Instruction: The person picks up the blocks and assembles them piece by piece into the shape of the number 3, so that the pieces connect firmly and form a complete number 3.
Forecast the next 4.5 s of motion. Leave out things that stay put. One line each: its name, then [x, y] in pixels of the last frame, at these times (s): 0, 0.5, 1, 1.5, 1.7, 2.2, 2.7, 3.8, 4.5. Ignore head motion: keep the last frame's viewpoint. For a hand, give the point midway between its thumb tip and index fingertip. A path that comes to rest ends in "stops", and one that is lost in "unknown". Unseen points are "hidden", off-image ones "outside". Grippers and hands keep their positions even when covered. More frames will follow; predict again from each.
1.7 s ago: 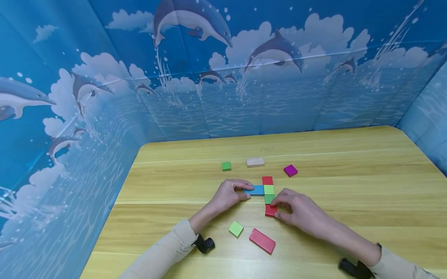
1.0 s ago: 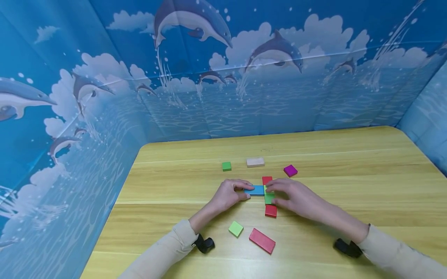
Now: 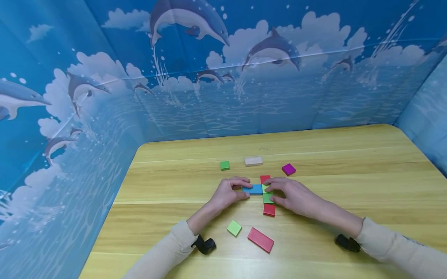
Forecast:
long red rectangular block: [261, 239] [261, 239] [261, 239] [262, 240] [262, 240] [259, 234] [254, 224] [256, 219] [256, 219]
left hand: [258, 190] [253, 194] [265, 223] [267, 239] [266, 239] [264, 234] [260, 225] [261, 221] [261, 220]

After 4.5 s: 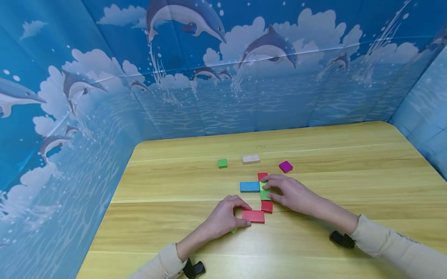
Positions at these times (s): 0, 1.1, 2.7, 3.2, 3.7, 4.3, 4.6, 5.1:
lime green square block: [234, 229] [232, 224] [235, 209] stops
left hand: [259, 217] [242, 225] [243, 212] [244, 213] [245, 213] [243, 204] [241, 196] [248, 189]

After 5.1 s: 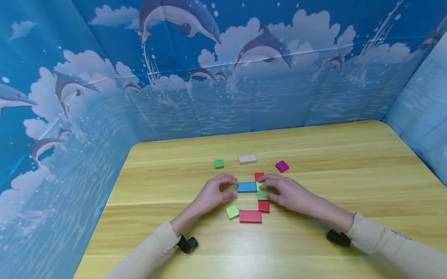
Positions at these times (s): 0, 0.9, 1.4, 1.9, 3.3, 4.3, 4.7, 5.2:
purple square block: [282, 166] [282, 166] [282, 166] [282, 166] [282, 166] [280, 167] [274, 167] [266, 167]
right hand: [268, 194] [268, 194] [268, 193] [267, 191] [286, 168] [287, 168] [282, 167] [274, 167]

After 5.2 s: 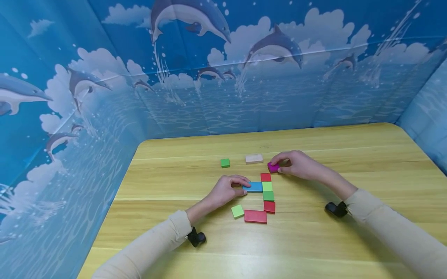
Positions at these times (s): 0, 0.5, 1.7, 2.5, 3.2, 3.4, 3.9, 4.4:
purple square block: [273, 167] [269, 167] [264, 168] stops
right hand: [281, 168] [276, 168] [271, 167] [271, 167] [274, 176] [274, 183] [274, 192] [274, 192]

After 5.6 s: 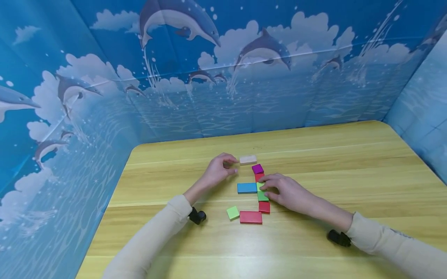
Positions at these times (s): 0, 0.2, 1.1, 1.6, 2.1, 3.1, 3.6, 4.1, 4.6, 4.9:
left hand: [245, 167] [245, 164] [251, 160] [252, 161] [251, 162] [249, 165] [249, 165] [246, 161] [233, 159] [229, 163]

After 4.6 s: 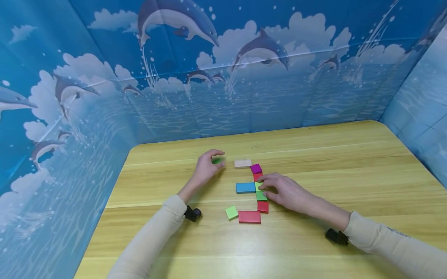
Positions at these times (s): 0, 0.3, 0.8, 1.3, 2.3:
green square block: [217, 161] [218, 163] [220, 164] [226, 165] hidden

